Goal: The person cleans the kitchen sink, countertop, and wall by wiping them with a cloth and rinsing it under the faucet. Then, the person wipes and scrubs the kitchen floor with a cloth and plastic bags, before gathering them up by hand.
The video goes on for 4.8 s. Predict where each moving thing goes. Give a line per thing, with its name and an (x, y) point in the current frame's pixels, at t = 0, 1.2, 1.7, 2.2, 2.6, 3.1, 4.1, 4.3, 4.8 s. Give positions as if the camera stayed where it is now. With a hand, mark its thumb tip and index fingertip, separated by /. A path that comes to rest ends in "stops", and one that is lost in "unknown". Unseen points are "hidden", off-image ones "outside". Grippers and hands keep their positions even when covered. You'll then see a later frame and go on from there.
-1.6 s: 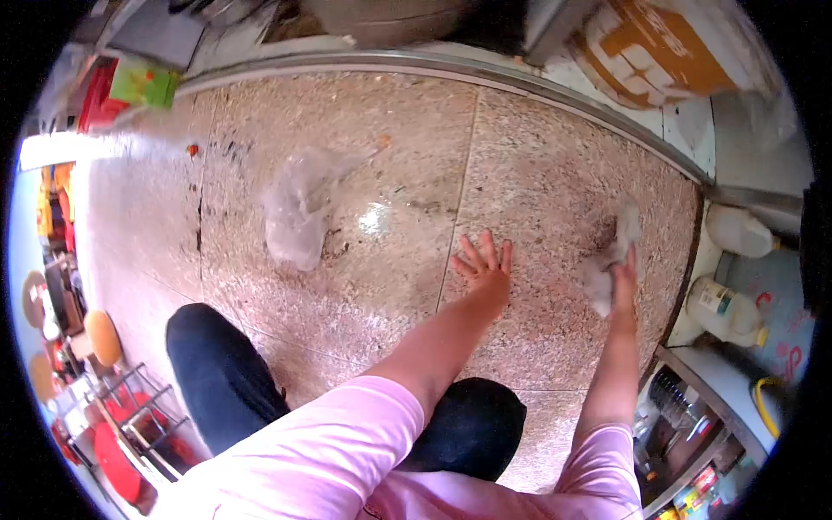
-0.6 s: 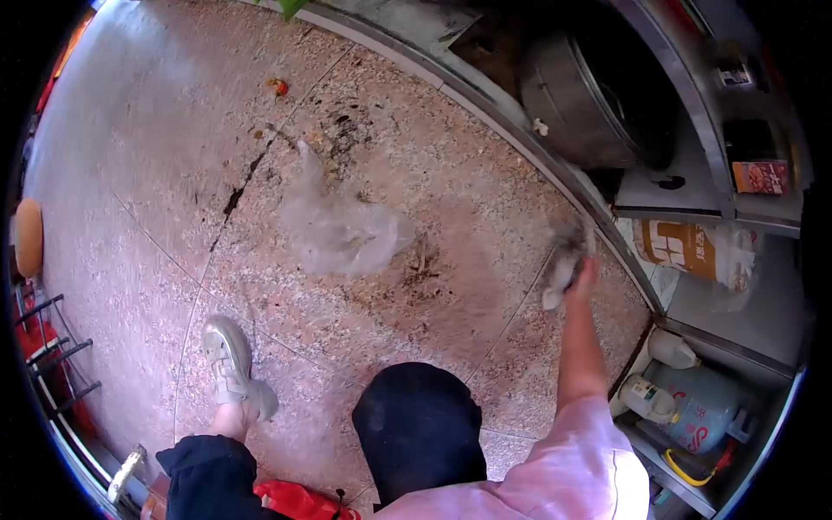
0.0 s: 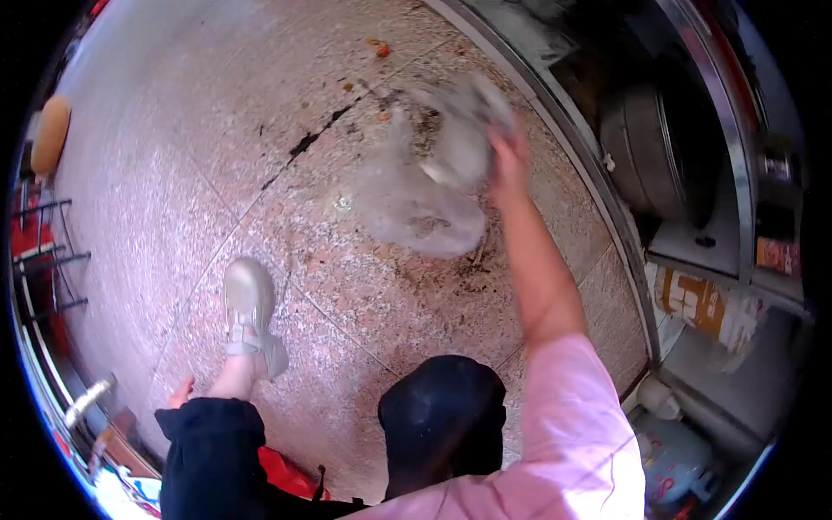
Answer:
dirty grey wiping cloth: (465, 130) (430, 138) (366, 273) (300, 191) (364, 450) (323, 421) (296, 402) (284, 401) (355, 487)
red bag with white handles: (289, 473) (289, 473) (289, 473) (229, 486) (262, 495) (260, 510) outside stops
left hand: (228, 363)/(222, 345) (206, 409)/(197, 394) (226, 426)/(218, 414) (223, 489)/(212, 481) (263, 510)/(252, 507) (280, 517)/(272, 517) (273, 518)/(260, 517) (278, 514)/(265, 513) (299, 518)/(285, 516)
right hand: (492, 135)/(503, 114) (435, 182)/(427, 159) (386, 279)/(364, 267) (320, 220)/(313, 195) (374, 440)/(364, 444) (350, 426)/(328, 430) (312, 403)/(281, 391) (313, 407)/(286, 408) (353, 482)/(347, 487)

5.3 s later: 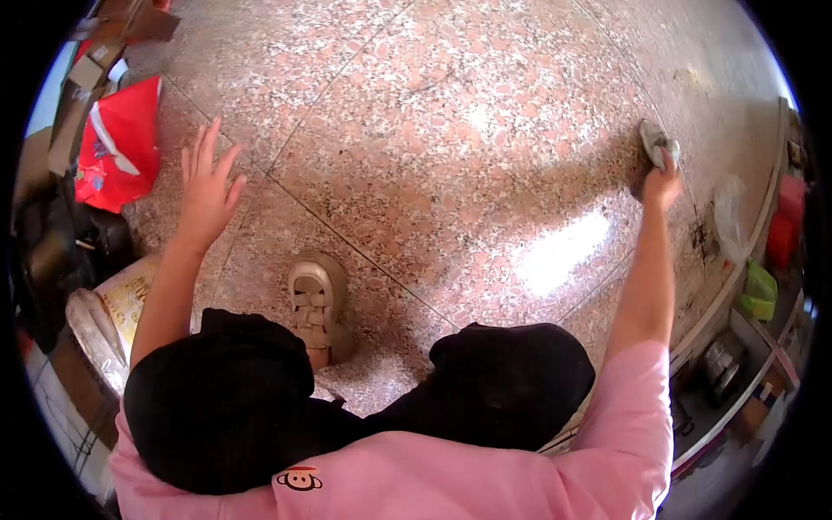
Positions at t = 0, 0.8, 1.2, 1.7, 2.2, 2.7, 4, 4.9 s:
dirty grey wiping cloth: (658, 143) (646, 209) (611, 261) (538, 328) (523, 146) (549, 61) (544, 22) (717, 141)
left hand: (233, 175)/(235, 143) (269, 182)/(276, 152) (305, 182)/(317, 151) (268, 187)/(278, 155) (237, 137)/(224, 99) (272, 123)/(250, 89) (289, 144)/(257, 91) (200, 278)/(180, 211)
right hand: (645, 165)/(651, 150) (624, 231)/(633, 219) (598, 286)/(602, 272) (547, 337)/(552, 317) (552, 183)/(545, 167) (544, 91)/(552, 76) (515, 60)/(521, 46) (700, 155)/(706, 134)

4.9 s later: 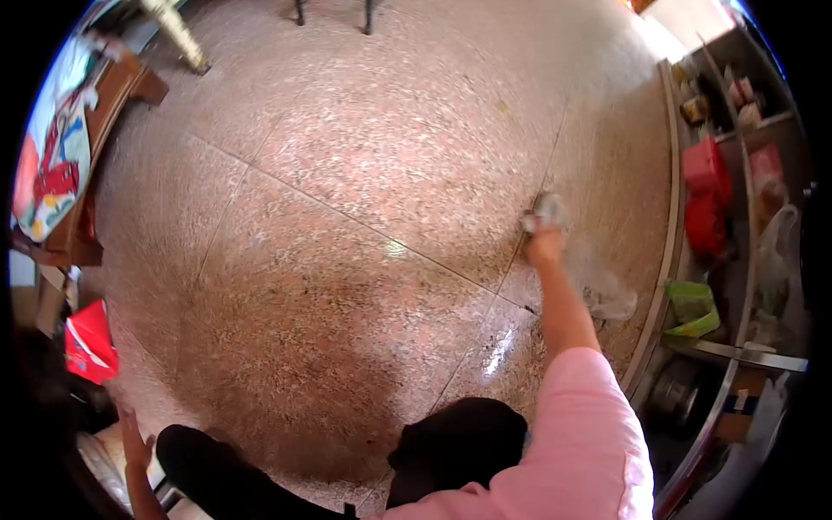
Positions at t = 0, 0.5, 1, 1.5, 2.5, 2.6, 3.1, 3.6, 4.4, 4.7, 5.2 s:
dirty grey wiping cloth: (545, 212) (440, 303) (466, 182) (586, 188) (581, 275) (532, 314) (622, 264) (596, 309) (606, 327) (613, 307) (596, 383)
left hand: (149, 441)/(131, 409) (179, 339)/(181, 289) (386, 164)/(396, 131) (336, 173)/(343, 136) (340, 207)/(365, 172) (324, 210)/(349, 176) (362, 189)/(384, 158) (340, 182)/(369, 154) (327, 180)/(358, 153) (386, 189)/(416, 162) (471, 181)/(493, 161)
right hand: (526, 243)/(527, 214) (461, 296)/(456, 284) (485, 197)/(482, 182) (587, 203)/(584, 188) (584, 287)/(582, 279) (534, 326)/(537, 313) (617, 285)/(617, 267) (588, 324)/(592, 312) (596, 340)/(606, 329) (625, 327)/(625, 323) (609, 410)/(600, 406)

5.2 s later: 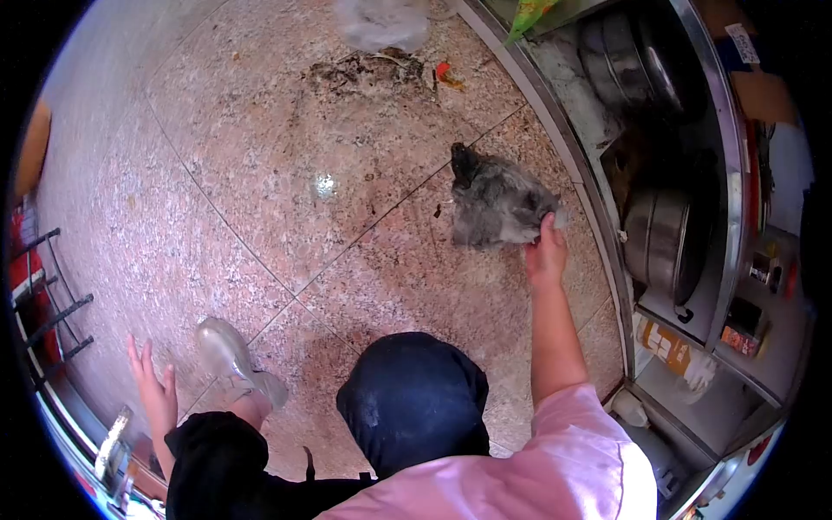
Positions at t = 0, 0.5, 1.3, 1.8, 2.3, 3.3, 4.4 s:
dirty grey wiping cloth: (501, 199) (464, 210) (510, 227) (498, 170) (461, 233) (604, 247) (408, 198)
large grey-white cloth: hidden hidden (471, 282) (471, 282) (467, 257) (463, 229) (151, 335)
left hand: (165, 370)/(147, 343) (279, 284)/(297, 234) (437, 200)/(461, 183) (446, 5)/(459, 32) (381, 226)/(413, 196) (453, 226)/(474, 215) (137, 363)/(128, 359)
right hand: (550, 215)/(539, 210) (517, 245)/(500, 222) (607, 221)/(590, 205) (565, 229)/(561, 212) (486, 304)/(494, 287) (592, 266)/(602, 250) (382, 249)/(409, 201)

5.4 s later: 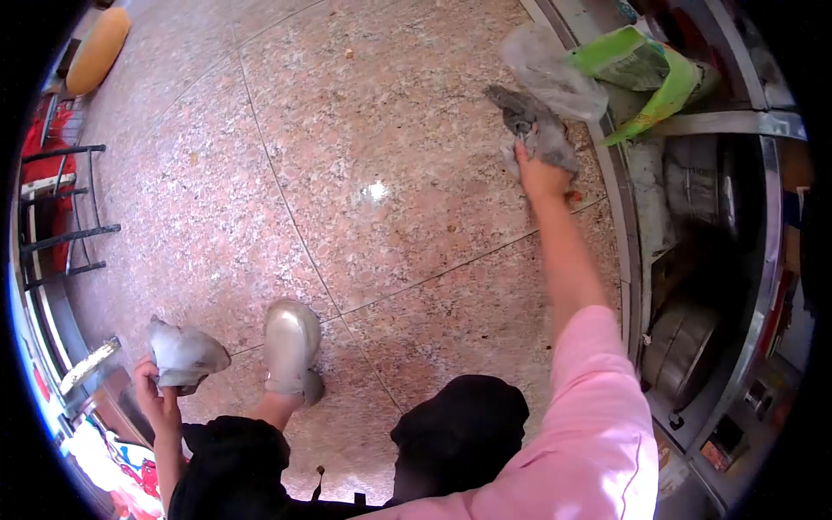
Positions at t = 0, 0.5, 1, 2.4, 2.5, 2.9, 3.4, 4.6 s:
dirty grey wiping cloth: (536, 130) (517, 170) (540, 172) (560, 176) (518, 175) (481, 237) (617, 455) hidden
large grey-white cloth: (186, 354) (190, 343) (188, 341) (191, 332) (196, 332) (210, 314) (427, 356) (583, 360)
small red food scrap: (575, 196) (575, 196) (497, 194) hidden hidden hidden hidden hidden
left hand: (165, 378)/(157, 372) (169, 370)/(160, 361) (167, 367)/(158, 359) (169, 357)/(159, 350) (172, 356)/(162, 348) (182, 342)/(170, 328) (315, 329)/(321, 297) (577, 334)/(568, 330)
right hand: (517, 143)/(539, 126) (525, 174)/(524, 162) (515, 176)/(522, 162) (543, 182)/(569, 176) (496, 181)/(530, 164) (476, 253)/(484, 228) (613, 439)/(606, 423) (574, 349)/(574, 339)

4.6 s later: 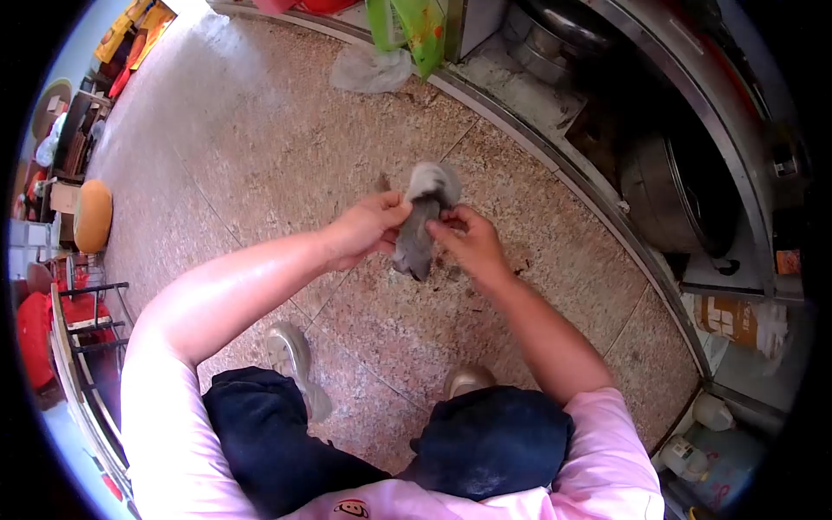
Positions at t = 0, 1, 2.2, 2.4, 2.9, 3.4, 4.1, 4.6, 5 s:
large grey-white cloth: (425, 214) (475, 235) (451, 166) (462, 146) (500, 149) (534, 120) (442, 254) (419, 255) (365, 232)
left hand: (408, 200)/(417, 208) (435, 207)/(429, 202) (353, 40)/(368, 20) (312, 32)/(322, 22) outside outside (251, 290)/(252, 257) (211, 397)/(205, 387) (217, 394)/(209, 382)
right hand: (439, 222)/(444, 217) (531, 234)/(520, 229) (466, 168)/(468, 161) (510, 141)/(503, 137) (603, 138)/(608, 115) (730, 103)/(742, 87) (443, 218)/(479, 184) (400, 210)/(425, 169) (353, 290)/(326, 256)

